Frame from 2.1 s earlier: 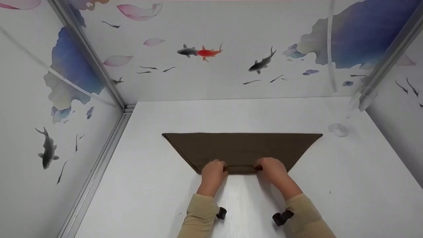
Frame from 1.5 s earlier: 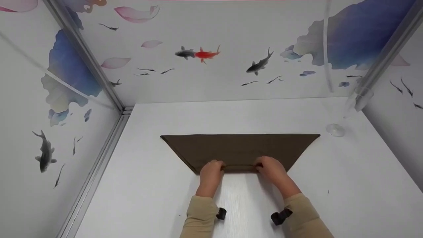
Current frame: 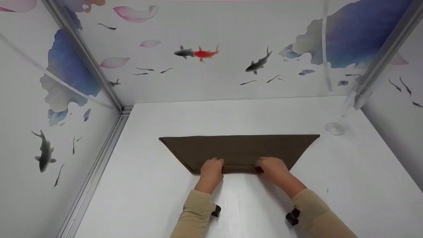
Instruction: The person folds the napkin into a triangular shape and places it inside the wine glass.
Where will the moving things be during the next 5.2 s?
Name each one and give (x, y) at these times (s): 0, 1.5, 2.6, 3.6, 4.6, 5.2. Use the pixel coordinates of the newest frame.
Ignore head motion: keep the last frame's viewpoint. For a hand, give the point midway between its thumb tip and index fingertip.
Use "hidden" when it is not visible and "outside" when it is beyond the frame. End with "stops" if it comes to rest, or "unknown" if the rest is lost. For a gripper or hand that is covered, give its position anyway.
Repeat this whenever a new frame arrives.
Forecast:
left hand: (225, 171) (221, 165) stops

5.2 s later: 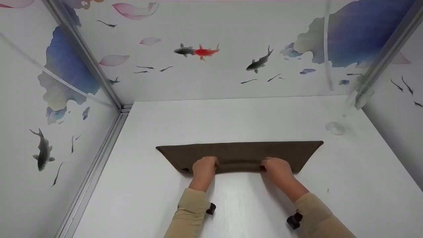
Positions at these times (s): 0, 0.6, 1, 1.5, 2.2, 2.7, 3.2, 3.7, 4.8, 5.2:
right hand: (267, 170) (266, 166) (266, 163) (268, 163) (269, 166) (274, 170) (273, 167) (272, 164) (273, 166) (276, 170)

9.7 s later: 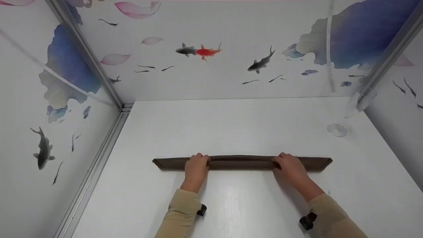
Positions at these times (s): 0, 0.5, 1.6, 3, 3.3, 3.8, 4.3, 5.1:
left hand: (212, 164) (212, 166) (211, 163) (230, 160) (237, 158) (237, 156) (237, 158) (239, 160)

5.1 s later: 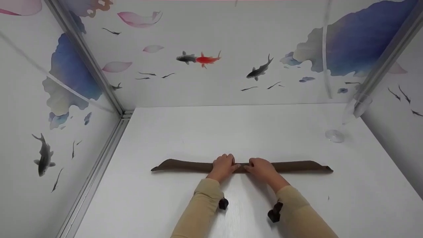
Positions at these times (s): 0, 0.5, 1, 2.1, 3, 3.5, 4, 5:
brown cloth napkin: (242, 167) (241, 168) (242, 165) (241, 166) (241, 166) (242, 164) (244, 152) (249, 129)
right hand: (251, 169) (248, 171) (249, 166) (247, 163) (247, 167) (246, 165) (249, 153) (257, 130)

